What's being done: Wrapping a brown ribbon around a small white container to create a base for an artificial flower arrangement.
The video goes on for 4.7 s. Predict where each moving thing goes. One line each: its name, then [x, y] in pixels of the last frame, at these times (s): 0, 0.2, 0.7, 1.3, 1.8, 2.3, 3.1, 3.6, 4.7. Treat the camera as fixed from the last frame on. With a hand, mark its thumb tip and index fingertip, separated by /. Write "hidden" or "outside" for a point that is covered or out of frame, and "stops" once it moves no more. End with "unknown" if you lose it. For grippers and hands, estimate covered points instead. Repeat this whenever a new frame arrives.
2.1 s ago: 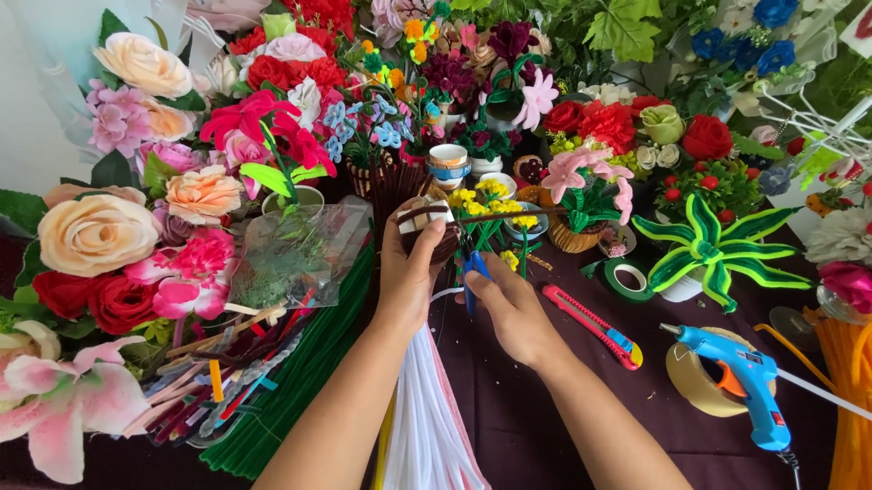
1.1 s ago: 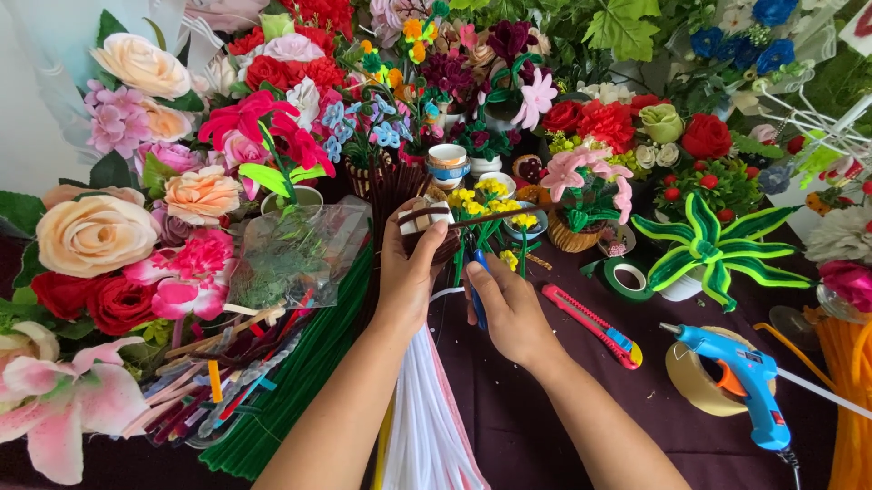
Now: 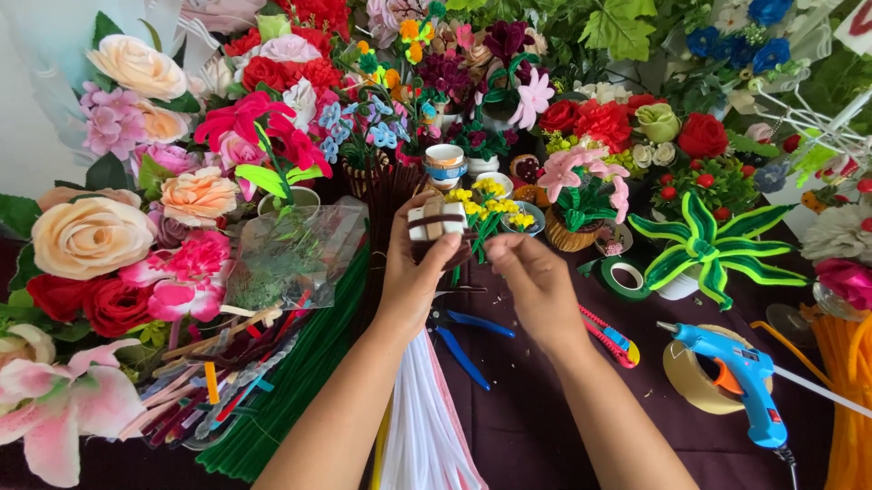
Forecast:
small white container wrapped in brown: [437, 227] [453, 234] [462, 243] [458, 237] [459, 237] [462, 240] [448, 229] [431, 224] [455, 234]
brown pipe cleaner strip: [458, 289] [458, 289] [458, 289] [458, 289] [458, 289] [458, 289] hidden hidden [471, 244]
left hand: [458, 234]/[433, 196] [472, 249]/[446, 201] [465, 249]/[451, 203] [484, 255]/[446, 206] [483, 256]/[446, 205] [479, 257]/[456, 207] [450, 228]/[440, 201] [459, 236]/[427, 192] [472, 253]/[457, 200]
right hand: [493, 253]/[483, 250] [495, 249]/[484, 242] [489, 254]/[485, 253] [484, 251]/[480, 245] [479, 254]/[483, 249] [476, 256]/[480, 258] [459, 285]/[459, 274] [486, 262]/[483, 249] [503, 252]/[492, 256]

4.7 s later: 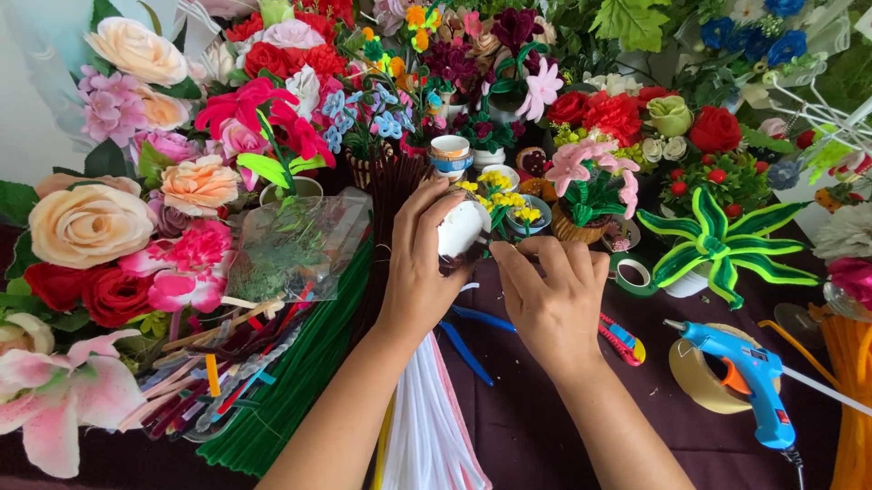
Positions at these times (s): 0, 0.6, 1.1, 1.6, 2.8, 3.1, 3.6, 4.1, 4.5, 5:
small white container wrapped in brown: [461, 229] [454, 221] [455, 220] [466, 227] [435, 231] [429, 223] [420, 218] [436, 222] [436, 223] [416, 216]
blue-handled cutting pliers: [466, 332] [466, 332] [466, 332] [466, 332] [466, 332] [466, 332] [486, 271] [485, 271] [487, 277] [469, 299]
brown pipe cleaner strip: [482, 242] [486, 235] [477, 226] [481, 224] [468, 220] [471, 209] [466, 199] [488, 215] [488, 216] hidden
left hand: [478, 249]/[463, 194] [483, 250]/[474, 238] [478, 239]/[458, 223] [467, 225]/[455, 222] [453, 221]/[443, 201] [441, 209]/[426, 193] [431, 209]/[408, 184] [457, 223]/[430, 189] [458, 223]/[431, 189] [431, 210]/[409, 182]
right hand: [510, 248]/[498, 252] [522, 250]/[500, 237] [494, 252]/[489, 241] [484, 254]/[496, 246] [502, 253]/[529, 247] [451, 373]/[468, 304] [478, 278]/[465, 263] [488, 267]/[470, 276] [480, 258]/[467, 284] [457, 306]/[479, 286]

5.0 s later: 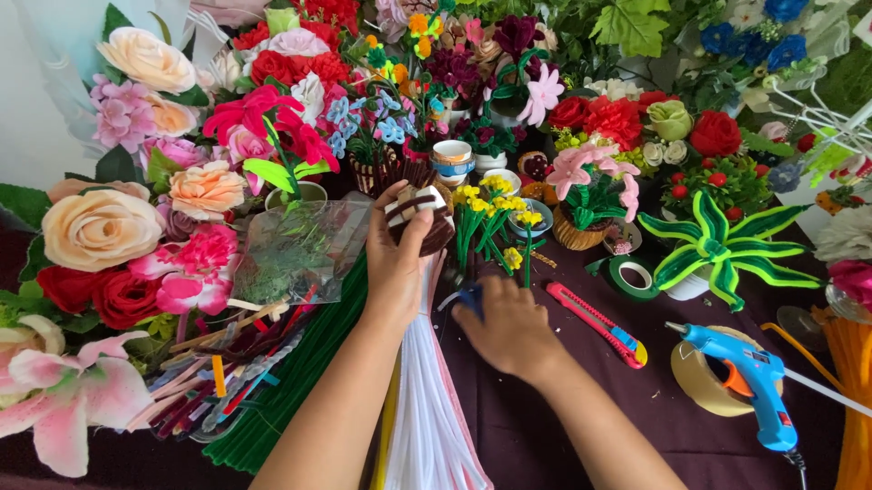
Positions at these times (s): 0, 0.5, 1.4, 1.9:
small white container wrapped in brown: [418, 219] [455, 232] [476, 248] [475, 247]
blue-handled cutting pliers: [470, 301] [471, 337] stops
left hand: [433, 213]/[411, 185] [476, 242]/[452, 197] [484, 256]/[480, 212] [478, 247]/[477, 213]
right hand: [459, 309]/[480, 289] [514, 240]/[503, 237] [502, 251]/[497, 259] [507, 251]/[500, 258]

